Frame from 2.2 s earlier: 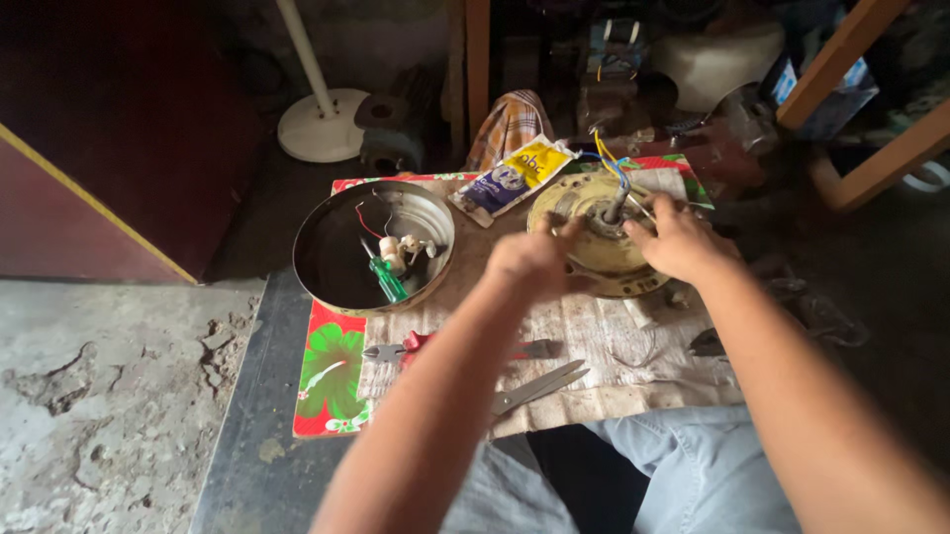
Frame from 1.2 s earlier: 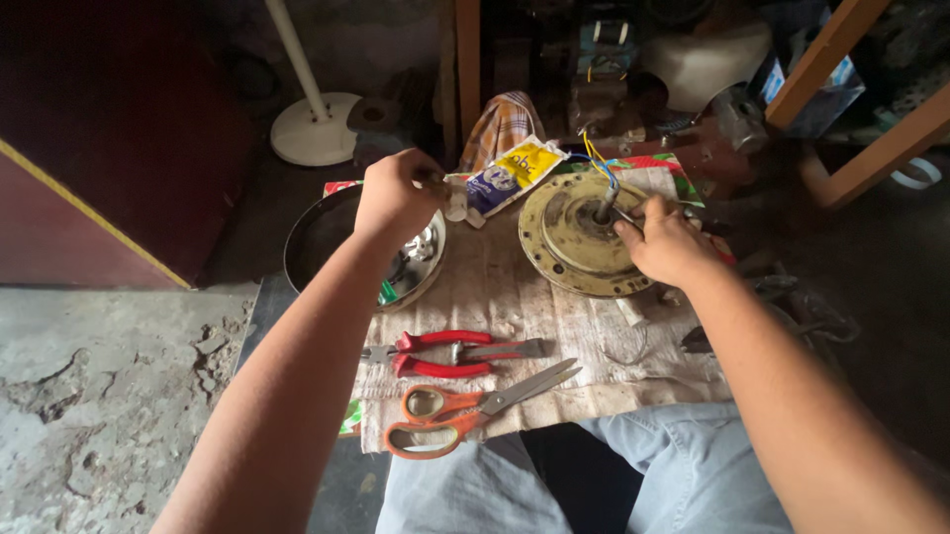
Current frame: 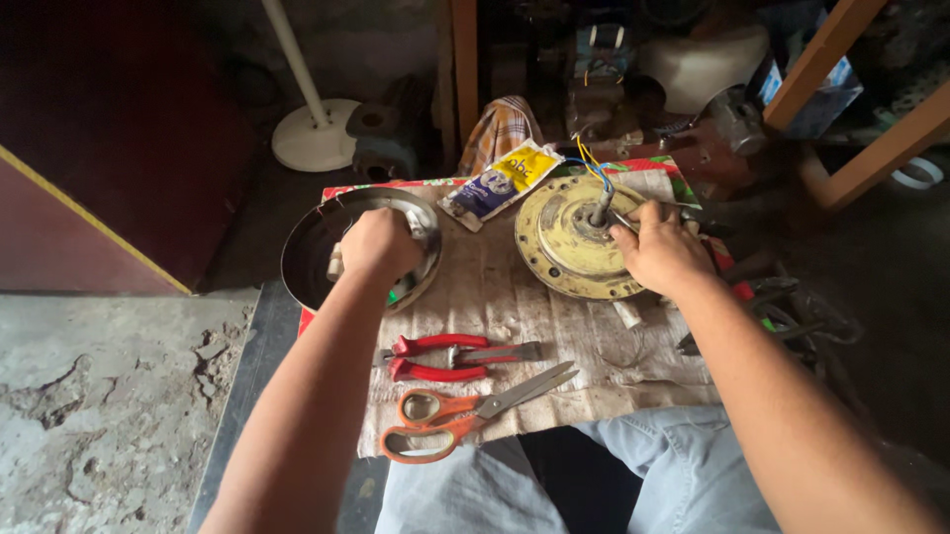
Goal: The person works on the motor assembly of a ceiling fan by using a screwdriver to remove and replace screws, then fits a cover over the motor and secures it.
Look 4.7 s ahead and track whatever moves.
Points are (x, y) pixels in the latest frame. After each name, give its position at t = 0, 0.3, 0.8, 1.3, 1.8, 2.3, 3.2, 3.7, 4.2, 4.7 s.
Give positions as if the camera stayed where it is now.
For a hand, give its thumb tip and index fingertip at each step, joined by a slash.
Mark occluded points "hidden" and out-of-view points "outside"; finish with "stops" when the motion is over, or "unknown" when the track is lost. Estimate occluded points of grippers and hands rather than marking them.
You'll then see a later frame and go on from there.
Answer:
yellow-handled screwdriver: (638, 228) (636, 230) (638, 230) (640, 226) (636, 209) (636, 216) (688, 212) (699, 214) (692, 238) (673, 234)
small metal clamp bracket: hidden hidden hidden (401, 214) (567, 201) (579, 208) (574, 216) (588, 205) stops
left hand: (415, 252)/(400, 241) (398, 243)/(400, 215) (372, 247)/(378, 246) (409, 218)/(400, 197) (554, 201)/(551, 183) (563, 211)/(557, 192) (582, 221)/(556, 192) (588, 221)/(581, 192) (594, 223)/(593, 200) (593, 224)/(591, 198)
right hand: (616, 232)/(643, 214) (617, 232)/(644, 215) (616, 233)/(644, 215) (615, 229)/(644, 211) (608, 225)/(631, 221) (601, 217)/(614, 206) (590, 200)/(619, 203) (656, 189)/(664, 187) (635, 209)/(644, 218) (626, 211)/(634, 218)

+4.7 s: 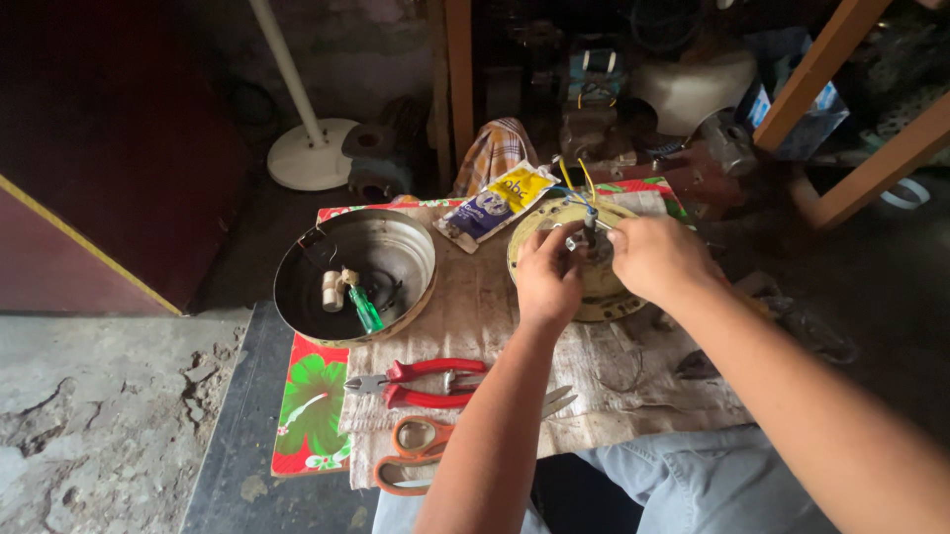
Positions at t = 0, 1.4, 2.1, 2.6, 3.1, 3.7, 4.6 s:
yellow-handled screwdriver: (665, 260) (666, 279) (672, 188) (612, 222) (609, 214) (643, 239) (653, 242)
small metal clamp bracket: (577, 242) (598, 244) (593, 248) (591, 247) (588, 247) (595, 247) (593, 234)
left hand: (583, 251)/(580, 224) (612, 247)/(585, 232) (605, 255)/(584, 224) (597, 265)/(586, 238) (595, 263)/(577, 223) (596, 266)/(588, 233) (597, 241)/(589, 229)
right hand: (617, 236)/(625, 243) (650, 289)/(660, 267) (672, 198)/(686, 196) (588, 238)/(623, 214) (595, 231)/(601, 214) (618, 253)/(621, 218) (612, 249)/(621, 231)

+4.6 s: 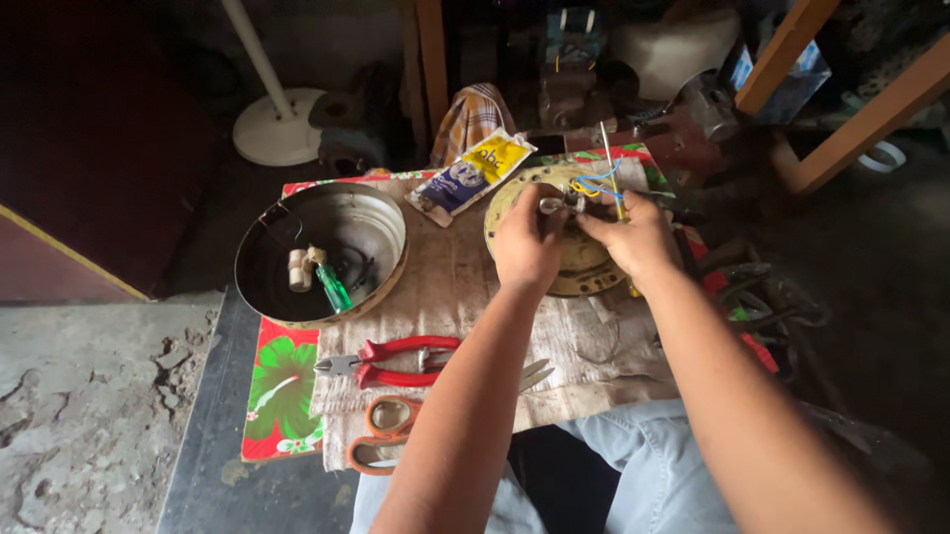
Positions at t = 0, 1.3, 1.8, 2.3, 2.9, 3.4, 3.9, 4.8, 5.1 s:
yellow-handled screwdriver: (620, 211) (621, 211) (621, 208) (622, 207) (614, 210) (615, 206) (616, 204) (627, 218) (645, 267)
left hand: (563, 211)/(554, 199) (566, 223)/(552, 178) (556, 219)/(554, 193) (554, 218)/(557, 191) (554, 222)/(532, 170) (558, 212)/(553, 196) (555, 213)/(547, 189) (549, 223)/(554, 187) (554, 226)/(558, 186)
right hand: (580, 220)/(589, 201) (582, 216)/(588, 192) (585, 214)/(589, 202) (586, 216)/(590, 200) (580, 220)/(595, 206) (575, 209)/(586, 197) (578, 211)/(586, 197) (602, 227)/(612, 217) (650, 296)/(639, 249)

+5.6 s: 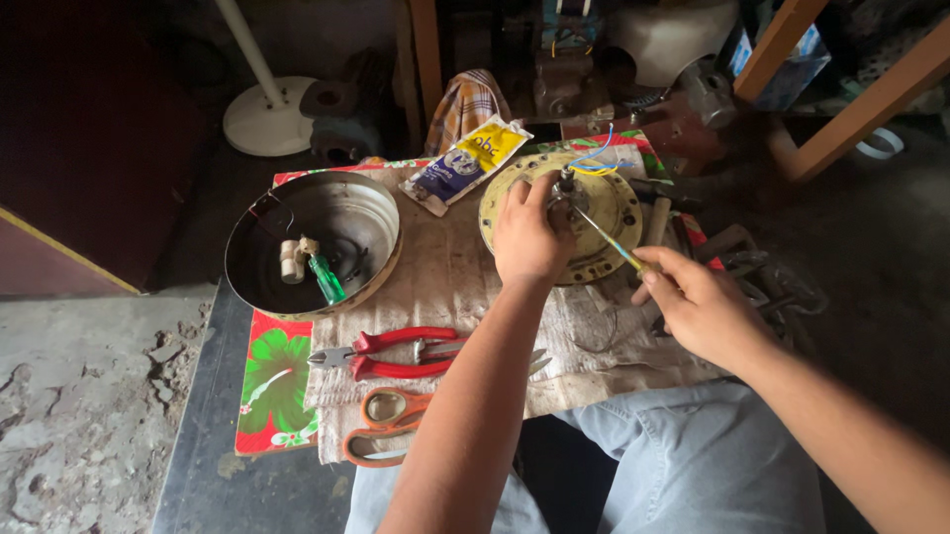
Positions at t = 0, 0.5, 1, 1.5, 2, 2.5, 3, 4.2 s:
right hand: (649, 280)/(638, 256) (644, 279)/(640, 246) (644, 285)/(640, 251) (640, 286)/(640, 253) (626, 295)/(642, 260) (637, 281)/(644, 258) (649, 296)/(639, 260) (635, 285)/(619, 266)

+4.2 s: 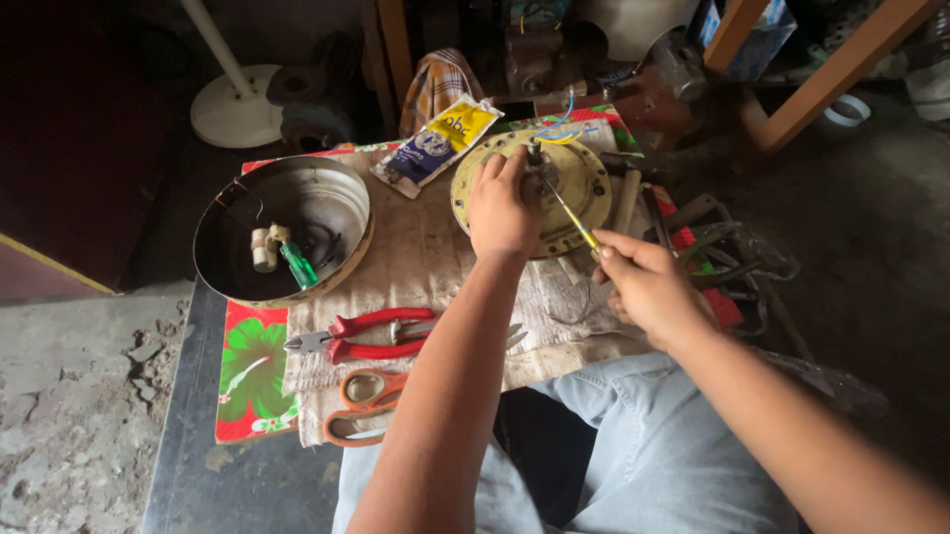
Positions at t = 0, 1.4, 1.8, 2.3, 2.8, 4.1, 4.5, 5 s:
yellow-handled screwdriver: (595, 246) (595, 238) (609, 234) (601, 235) (591, 233) (604, 238) (614, 233) (614, 231)
right hand: (601, 252)/(586, 235) (596, 250)/(600, 236) (606, 247)/(617, 227) (599, 251)/(604, 227) (590, 243)/(589, 228) (593, 252)/(590, 238) (607, 221)/(597, 232) (599, 237)/(612, 222)

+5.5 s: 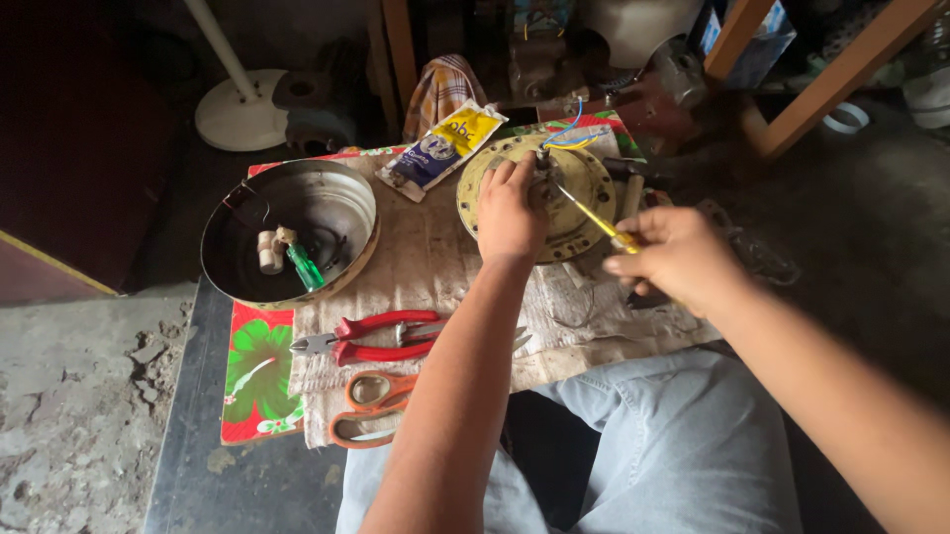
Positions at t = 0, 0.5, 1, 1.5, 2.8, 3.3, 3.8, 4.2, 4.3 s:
right hand: (611, 258)/(613, 235) (607, 259)/(613, 235) (625, 251)/(639, 218) (626, 240)/(636, 219) (623, 244)/(627, 218) (630, 247)/(641, 224) (629, 247)/(633, 220) stops

